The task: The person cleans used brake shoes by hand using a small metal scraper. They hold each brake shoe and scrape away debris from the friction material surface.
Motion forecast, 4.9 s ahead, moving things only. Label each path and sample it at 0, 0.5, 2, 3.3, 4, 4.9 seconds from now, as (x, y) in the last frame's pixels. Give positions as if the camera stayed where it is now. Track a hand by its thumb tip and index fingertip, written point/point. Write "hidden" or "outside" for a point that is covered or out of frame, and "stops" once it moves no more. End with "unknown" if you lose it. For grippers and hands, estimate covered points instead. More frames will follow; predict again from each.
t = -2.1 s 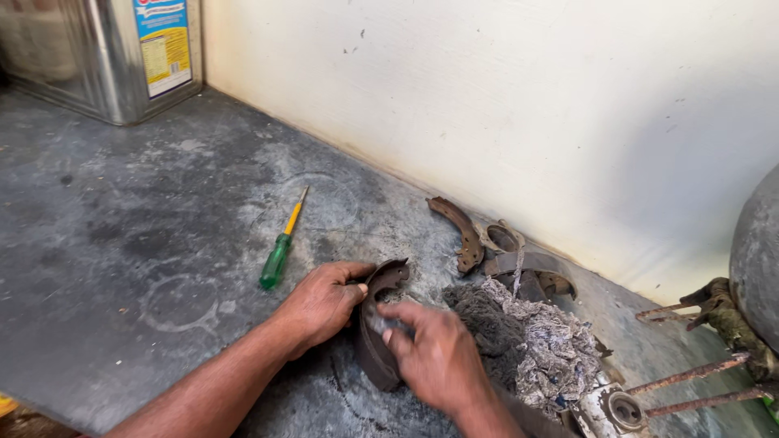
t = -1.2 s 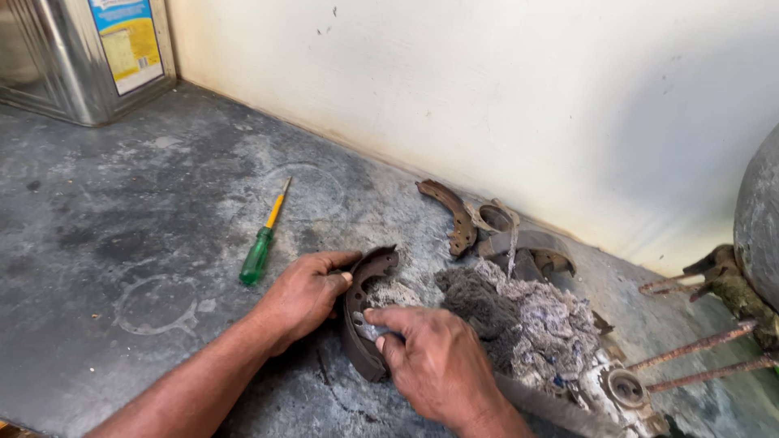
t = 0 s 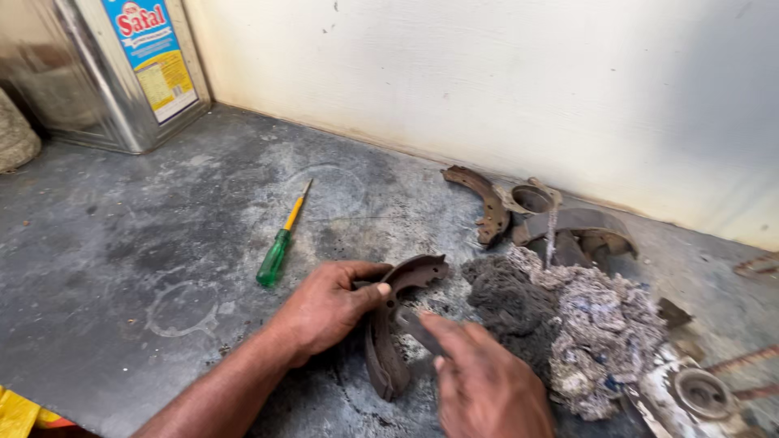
dark brown curved brake shoe: (380, 321) (375, 324) (378, 299) (357, 254) (388, 279) (378, 325)
flat metal scraper: (420, 332) (393, 343) (437, 352) (446, 338) stops
left hand: (386, 290)/(388, 273) (379, 294)/(376, 276) (374, 271)/(365, 264) (349, 241)/(350, 242) (371, 275)/(380, 273) (369, 308)/(358, 301)
right hand: (441, 359)/(423, 311) (410, 361)/(395, 342) (445, 367)/(440, 341) (459, 348)/(458, 320) (453, 352)/(451, 324) (452, 354)/(449, 326)

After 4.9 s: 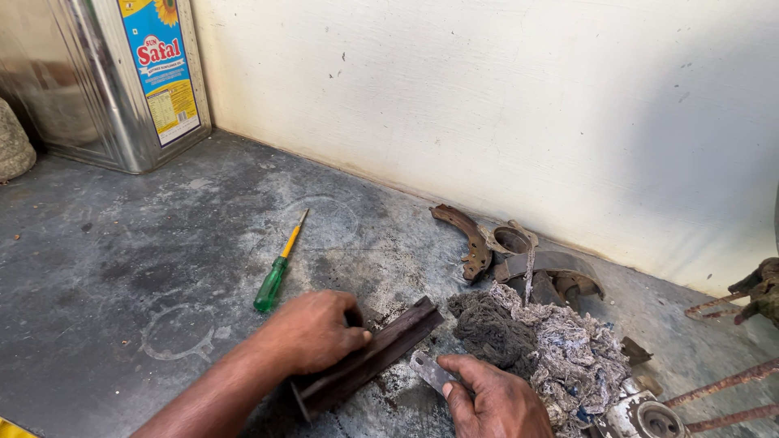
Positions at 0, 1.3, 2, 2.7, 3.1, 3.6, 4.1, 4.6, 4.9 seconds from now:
dark brown curved brake shoe: (375, 356) (379, 339) (382, 334) (380, 337) (380, 333) (381, 331) (387, 328) (387, 326) (389, 322)
flat metal scraper: (435, 374) (416, 346) (413, 342) (406, 346) (397, 355) (400, 358) stops
left hand: (367, 339)/(356, 331) (350, 403)/(357, 350) (348, 384)/(348, 336) (348, 393)/(352, 345) (355, 395)/(352, 342) (355, 400)/(354, 346) (351, 400)/(360, 342) (357, 400)/(358, 342) (358, 401)/(359, 340)
right hand: (445, 388)/(443, 360) (428, 367)/(428, 334) (423, 360)/(424, 332) (416, 363)/(416, 337) (413, 373)/(407, 348) (414, 383)/(412, 352) (415, 390)/(414, 360) (406, 383)/(413, 356) (405, 383)/(413, 356)

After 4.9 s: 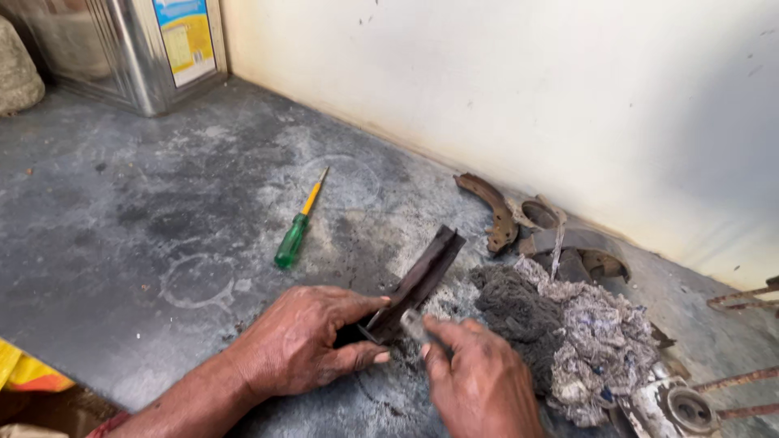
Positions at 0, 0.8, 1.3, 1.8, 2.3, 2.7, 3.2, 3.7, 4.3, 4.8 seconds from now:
flat metal scraper: (417, 328) (410, 328) (410, 333) (416, 320) (410, 324) (408, 325) (393, 333) (427, 308) (405, 330) (408, 337)
left hand: (381, 362)/(382, 302) (380, 356)/(379, 299) (385, 359)/(381, 299) (385, 354)/(380, 305) (382, 358)/(380, 300) (376, 357)/(379, 303) (373, 358)/(376, 305) (386, 349)/(369, 318) (391, 366)/(367, 325) (386, 356)/(369, 316)
right hand: (426, 348)/(433, 322) (421, 350)/(418, 319) (420, 355)/(420, 331) (432, 340)/(431, 314) (430, 350)/(423, 332) (425, 346)/(419, 324) (413, 358)/(410, 339) (437, 329)/(437, 298) (420, 347)/(413, 329) (416, 356)/(415, 323)

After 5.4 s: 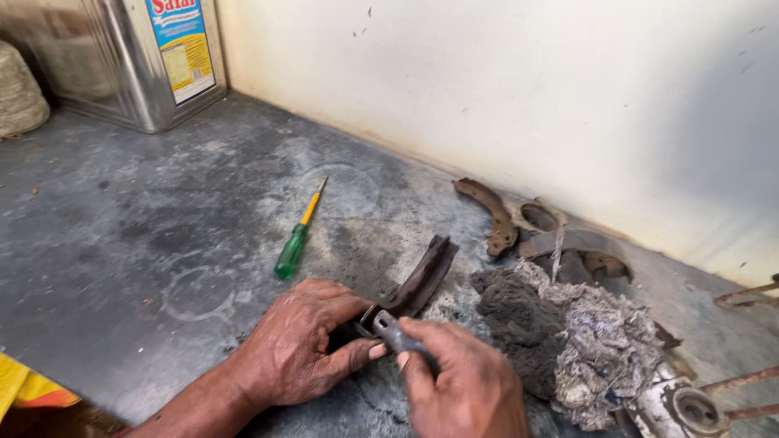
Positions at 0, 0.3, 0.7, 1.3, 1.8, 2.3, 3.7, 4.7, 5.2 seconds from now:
dark brown curved brake shoe: (414, 292) (416, 293) (416, 296) (389, 326) (376, 334) (371, 336) (409, 328) (403, 321) (408, 317)
flat metal scraper: (399, 338) (397, 332) (407, 326) (420, 316) (396, 327) (380, 315) (466, 310) (450, 314) (421, 341)
left hand: (379, 355)/(371, 316) (381, 350)/(366, 319) (380, 342)/(368, 325) (351, 299)/(365, 313) (346, 285)/(365, 307) (349, 291)/(358, 291) (378, 347)/(377, 307) (384, 354)/(377, 304) (389, 366)/(385, 311)
right hand: (400, 349)/(400, 316) (409, 345)/(408, 310) (416, 344)/(417, 313) (436, 348)/(428, 307) (419, 355)/(403, 317) (407, 346)/(398, 309) (483, 333)/(484, 314) (463, 338)/(462, 311) (427, 354)/(428, 338)

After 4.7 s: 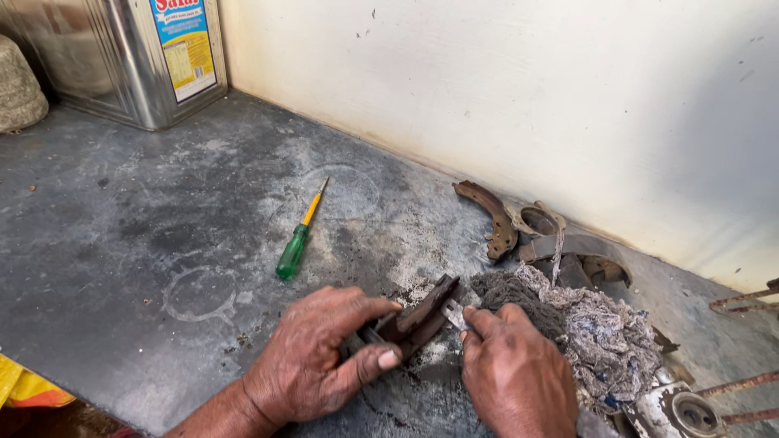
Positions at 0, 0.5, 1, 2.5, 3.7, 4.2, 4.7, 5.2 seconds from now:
dark brown curved brake shoe: (415, 324) (421, 320) (418, 318) (388, 318) (365, 334) (377, 312) (387, 326) (395, 317)
flat metal scraper: (459, 318) (430, 343) (426, 340) (452, 322) (483, 325) (444, 321) (445, 325) (438, 332)
left hand: (397, 356)/(389, 306) (403, 369)/(398, 313) (400, 363)/(395, 310) (345, 270)/(353, 277) (318, 257)/(334, 267) (398, 315)/(379, 293) (412, 340)/(394, 311) (411, 331)/(393, 296)
right hand: (472, 341)/(471, 315) (436, 357)/(437, 341) (447, 362)/(445, 345) (457, 343)/(456, 320) (475, 332)/(487, 305) (455, 348)/(457, 319) (454, 351)/(454, 318) (449, 354)/(445, 326)

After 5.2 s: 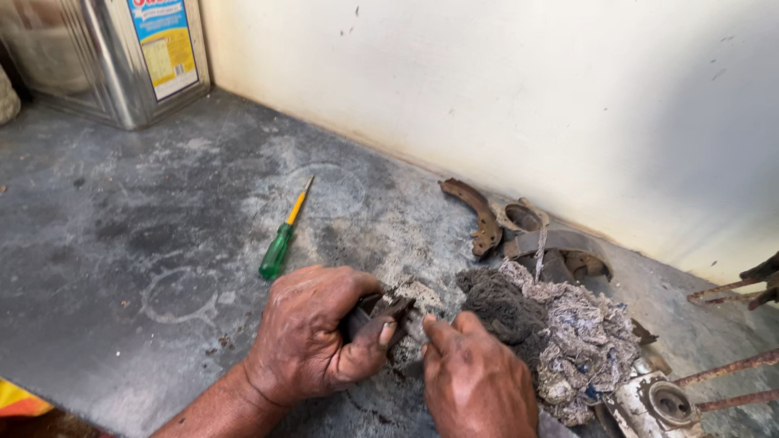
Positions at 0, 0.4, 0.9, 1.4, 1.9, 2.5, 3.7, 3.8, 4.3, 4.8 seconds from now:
dark brown curved brake shoe: (376, 314) (390, 308) (392, 313) (393, 315) (396, 315) (396, 308) (407, 310) stops
flat metal scraper: (421, 328) (424, 325) (430, 315) (426, 321) (431, 322) (437, 305) (424, 320) (417, 334) (415, 331) (431, 328)
left hand: (392, 327)/(374, 293) (394, 315)/(377, 283) (387, 304)/(370, 281) (387, 304)/(368, 279) (389, 311)/(368, 284) (409, 315)/(383, 293) (413, 325)/(390, 297) (414, 328)/(394, 296) (402, 324)/(383, 298) (408, 329)/(387, 302)
right hand: (432, 350)/(428, 323) (435, 344)/(429, 320) (438, 343)/(435, 317) (440, 346)/(437, 322) (441, 340)/(445, 319) (447, 327)/(452, 301) (438, 340)/(438, 322) (430, 354)/(426, 342) (430, 346)/(429, 332) (437, 341)/(441, 325)

